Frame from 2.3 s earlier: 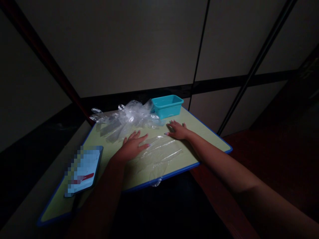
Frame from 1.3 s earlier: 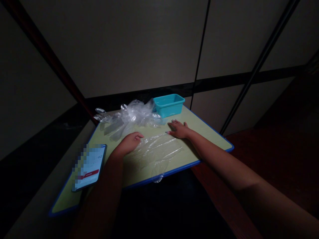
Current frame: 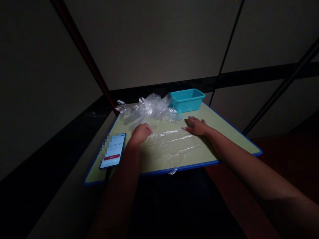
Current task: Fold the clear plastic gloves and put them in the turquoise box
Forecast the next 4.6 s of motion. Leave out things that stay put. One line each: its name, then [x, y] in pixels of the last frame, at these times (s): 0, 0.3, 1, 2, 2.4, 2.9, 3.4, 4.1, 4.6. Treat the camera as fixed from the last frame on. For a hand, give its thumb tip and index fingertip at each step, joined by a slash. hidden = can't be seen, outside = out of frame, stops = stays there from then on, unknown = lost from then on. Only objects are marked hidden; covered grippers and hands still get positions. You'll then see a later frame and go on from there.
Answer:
left hand: [151, 133]/[151, 133] [149, 132]/[149, 132] [161, 128]/[159, 123] [181, 142]/[179, 131] [181, 142]/[178, 132] [182, 145]/[178, 131] [181, 146]/[177, 131] [180, 143]/[177, 131] [180, 144]/[177, 130]

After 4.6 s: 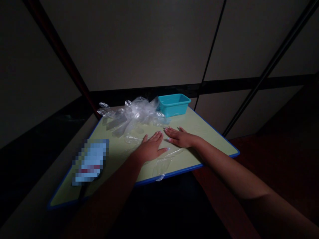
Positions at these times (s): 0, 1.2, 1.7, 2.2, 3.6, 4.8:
left hand: [168, 149]/[165, 135] [167, 143]/[163, 130] [161, 138]/[155, 129] [163, 142]/[159, 132] [163, 143]/[158, 133] [158, 142]/[157, 132]

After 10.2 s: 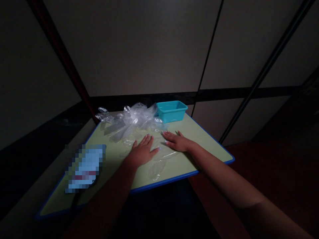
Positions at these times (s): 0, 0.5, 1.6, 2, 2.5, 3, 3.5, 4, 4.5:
clear plastic glove: [155, 151] [155, 151] [153, 151] [153, 149] [155, 149] [156, 151] [156, 151] [157, 144] [158, 147]
left hand: [159, 148]/[154, 137] [158, 148]/[152, 136] [154, 145]/[149, 134] [150, 142]/[143, 134] [157, 171]/[159, 165] [154, 191]/[158, 179] [154, 176]/[158, 167] [153, 139]/[154, 146] [153, 144]/[152, 151]

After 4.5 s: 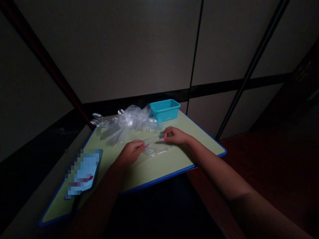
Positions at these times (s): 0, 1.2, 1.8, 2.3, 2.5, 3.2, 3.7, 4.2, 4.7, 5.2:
left hand: [146, 144]/[146, 151] [164, 171]/[167, 149] [158, 160]/[159, 145] [155, 159]/[153, 144] [156, 158]/[152, 144] [164, 168]/[165, 149] [161, 164]/[160, 148] [158, 159]/[157, 145] [157, 157]/[156, 143] [120, 158]/[106, 147]
right hand: [161, 141]/[165, 141] [167, 149]/[170, 145] [166, 148]/[161, 131] [167, 149]/[163, 129] [166, 149]/[164, 129] unknown

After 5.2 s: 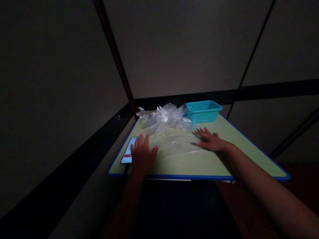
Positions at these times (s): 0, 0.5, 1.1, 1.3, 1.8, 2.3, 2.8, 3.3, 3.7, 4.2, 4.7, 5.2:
smartphone: [130, 150] [132, 150] [129, 149] [129, 148] [132, 140] stops
left hand: [157, 146]/[148, 134] [137, 159]/[124, 148] [129, 160]/[120, 146] [129, 158]/[122, 144] [133, 149]/[126, 137] [180, 149]/[177, 138] [185, 142]/[182, 131] [188, 150]/[184, 135] [184, 143]/[182, 133] [183, 144]/[181, 134] [190, 157]/[193, 154] [189, 164]/[195, 153]

